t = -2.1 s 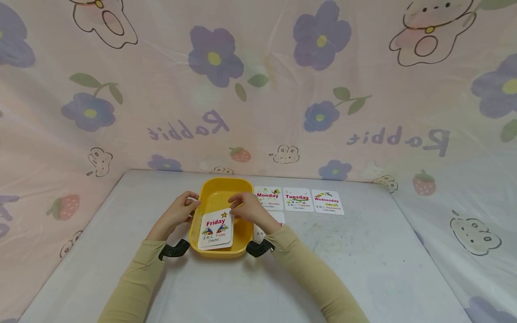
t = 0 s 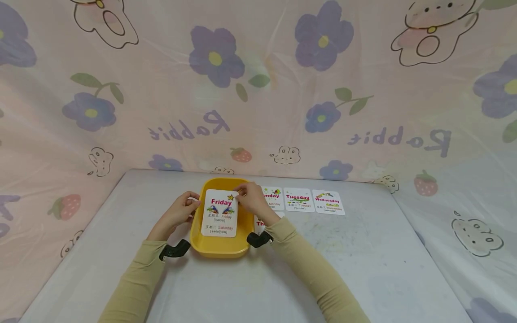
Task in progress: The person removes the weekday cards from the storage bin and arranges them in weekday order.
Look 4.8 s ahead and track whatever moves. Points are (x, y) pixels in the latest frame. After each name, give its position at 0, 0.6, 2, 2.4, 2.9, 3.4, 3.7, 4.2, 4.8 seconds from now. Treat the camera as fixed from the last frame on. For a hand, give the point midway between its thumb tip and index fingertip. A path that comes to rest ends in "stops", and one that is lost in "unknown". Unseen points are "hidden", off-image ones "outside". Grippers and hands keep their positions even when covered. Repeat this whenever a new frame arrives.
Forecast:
Friday flashcard: (221, 206) (224, 204) (288, 214) (299, 221) (307, 227) stops
right hand: (236, 195) (241, 191) (304, 201) (314, 209) (322, 214) (320, 217) stops

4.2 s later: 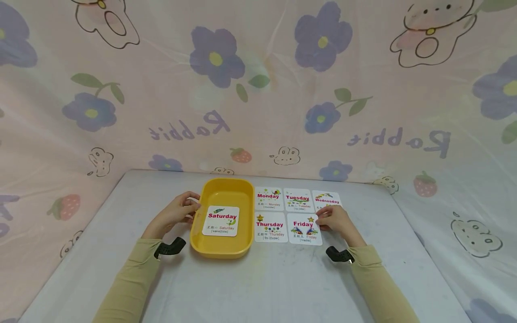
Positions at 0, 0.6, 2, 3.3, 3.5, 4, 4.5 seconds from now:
right hand: (320, 221) (320, 222) (284, 201) (241, 195) (238, 197) (232, 203) (233, 205)

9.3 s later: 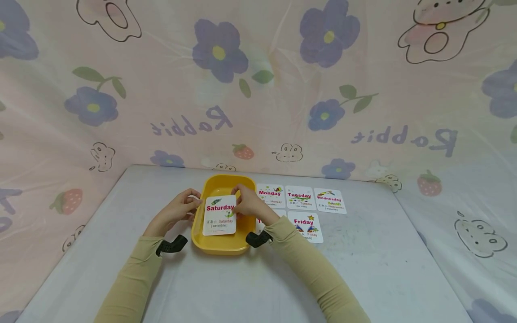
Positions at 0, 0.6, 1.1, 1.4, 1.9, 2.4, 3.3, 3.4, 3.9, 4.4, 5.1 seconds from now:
Saturday flashcard: (221, 213) (222, 204) (227, 200) (228, 201) (236, 195) (264, 201) (316, 218) (322, 220) (338, 224) (342, 227) (341, 229)
right hand: (233, 204) (237, 198) (241, 195) (242, 195) (254, 192) (283, 199) (336, 210) (340, 212) (355, 218) (359, 222) (357, 226)

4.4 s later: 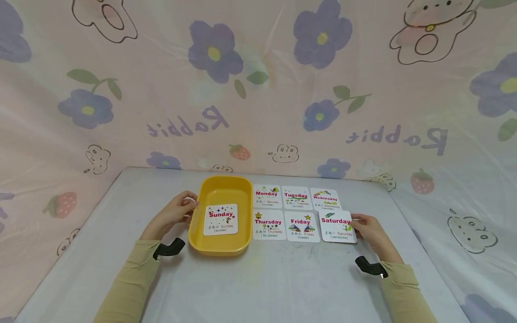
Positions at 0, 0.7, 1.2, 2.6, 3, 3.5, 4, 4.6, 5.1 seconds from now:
right hand: (355, 221) (353, 225) (352, 226) (351, 223) (326, 208) (289, 203) (255, 206) (233, 210) (227, 211)

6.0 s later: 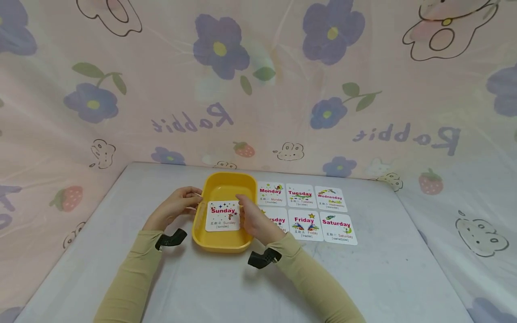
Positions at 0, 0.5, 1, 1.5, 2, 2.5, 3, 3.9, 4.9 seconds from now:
Sunday flashcard: (223, 216) (221, 215) (220, 215) (221, 216) (221, 216) (222, 216) (220, 221) (227, 208) (277, 221)
right hand: (239, 200) (240, 199) (240, 193) (230, 191) (236, 199) (238, 201) (235, 203) (240, 193) (292, 208)

